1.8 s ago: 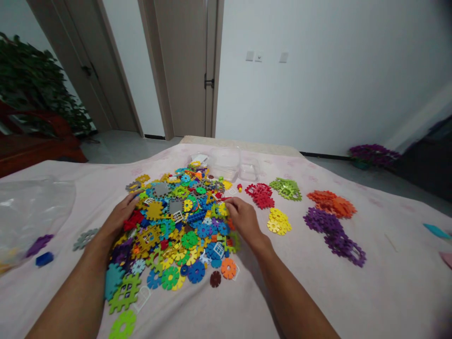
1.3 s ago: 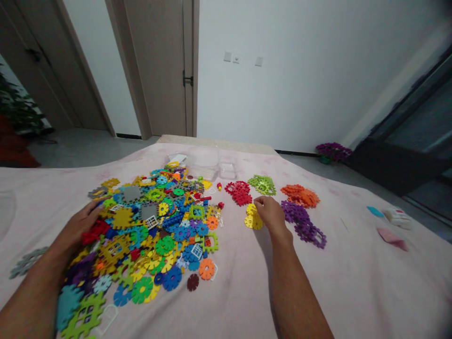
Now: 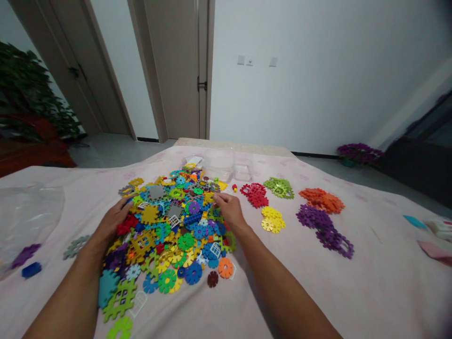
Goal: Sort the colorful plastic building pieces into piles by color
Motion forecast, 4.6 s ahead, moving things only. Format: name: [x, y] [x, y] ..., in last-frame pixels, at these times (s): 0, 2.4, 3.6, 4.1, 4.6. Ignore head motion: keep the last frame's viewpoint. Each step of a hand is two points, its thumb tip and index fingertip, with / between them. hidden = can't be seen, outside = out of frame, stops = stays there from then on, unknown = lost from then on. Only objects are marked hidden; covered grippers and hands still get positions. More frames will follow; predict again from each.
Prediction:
yellow snowflake disc: hidden hidden [196, 235] [268, 215] hidden
right hand: [214, 196]/[211, 200] [240, 213]/[235, 214] [203, 234]/[196, 229] [273, 212]/[271, 210] [179, 265]/[177, 260]

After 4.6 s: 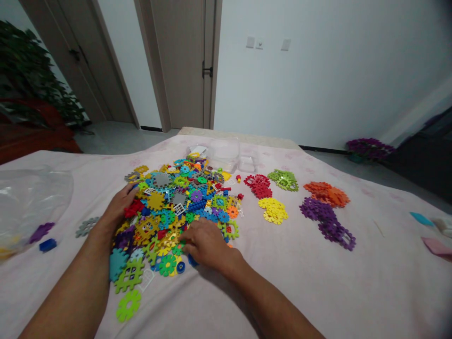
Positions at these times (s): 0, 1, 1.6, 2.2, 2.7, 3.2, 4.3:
yellow snowflake disc: [180, 268] [180, 268] [180, 268] hidden hidden [176, 244] [276, 211]
right hand: [184, 248]/[182, 243] [237, 202]/[233, 200] [232, 213]/[227, 214] [176, 264]/[181, 258] [173, 270]/[181, 251] [175, 251]/[180, 245] [282, 211]/[276, 203]

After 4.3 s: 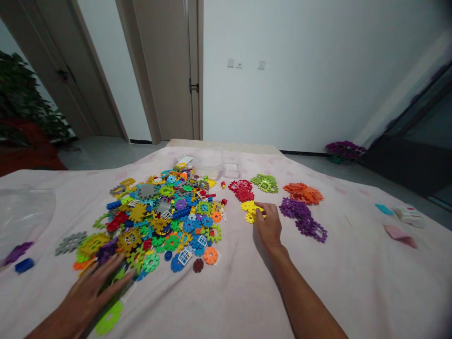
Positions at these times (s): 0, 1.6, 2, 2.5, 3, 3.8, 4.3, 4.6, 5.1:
yellow snowflake disc: hidden [149, 241] [150, 234] [244, 206] hidden hidden hidden hidden hidden
lime green snowflake disc: [109, 318] [109, 318] [109, 318] [109, 318] [111, 313] [138, 286] stops
right hand: [260, 210]/[255, 204] [151, 240]/[152, 238] [155, 236]/[150, 233] [248, 202]/[246, 199] [111, 334]/[101, 318] [165, 217]/[167, 203] [173, 213]/[172, 215] [178, 204]/[181, 207] [179, 199]/[180, 194]

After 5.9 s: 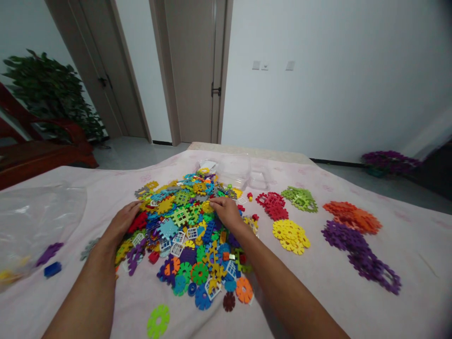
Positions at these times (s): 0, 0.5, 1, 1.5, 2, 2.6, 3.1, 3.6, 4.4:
yellow snowflake disc: [207, 207] [255, 212] hidden hidden hidden hidden hidden hidden hidden
yellow snowflake disc: hidden hidden hidden hidden hidden [211, 219] [288, 228] hidden hidden
right hand: [212, 203]/[207, 203] [262, 209]/[255, 206] [280, 220]/[274, 217] [176, 266]/[182, 252] [205, 226]/[199, 225] [217, 218]/[217, 220] [290, 219]/[286, 220] [207, 221]/[206, 212] [203, 223]/[207, 218]

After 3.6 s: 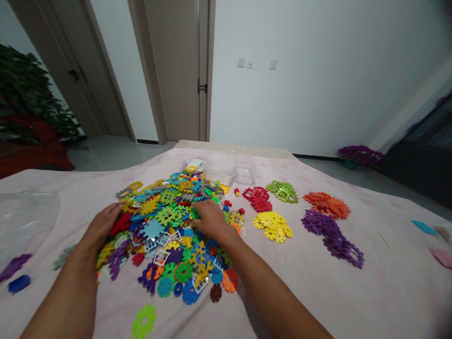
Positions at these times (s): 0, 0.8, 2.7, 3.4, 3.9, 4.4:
yellow snowflake disc: hidden hidden [169, 253] [166, 242] [270, 215] hidden
right hand: [194, 218]/[192, 209] [190, 219]/[194, 214] [178, 249]/[169, 248] [174, 241]/[171, 241] [277, 209]/[272, 210] [220, 224]/[213, 222]

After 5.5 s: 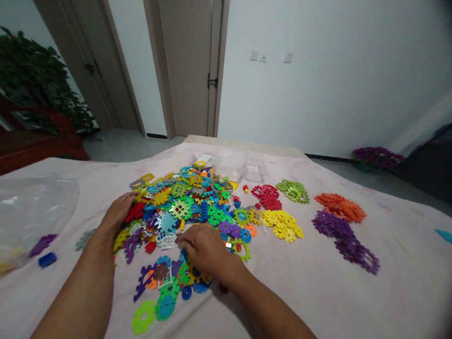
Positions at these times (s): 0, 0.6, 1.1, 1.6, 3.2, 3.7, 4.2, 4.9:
yellow snowflake disc: hidden hidden hidden [173, 226] [269, 218] hidden hidden hidden
right hand: [184, 243]/[180, 246] [165, 254]/[160, 253] [185, 223]/[179, 224] [175, 226]/[173, 219] [275, 212]/[273, 211] [262, 219]/[255, 207] [204, 221]/[196, 219] [156, 235]/[162, 225]

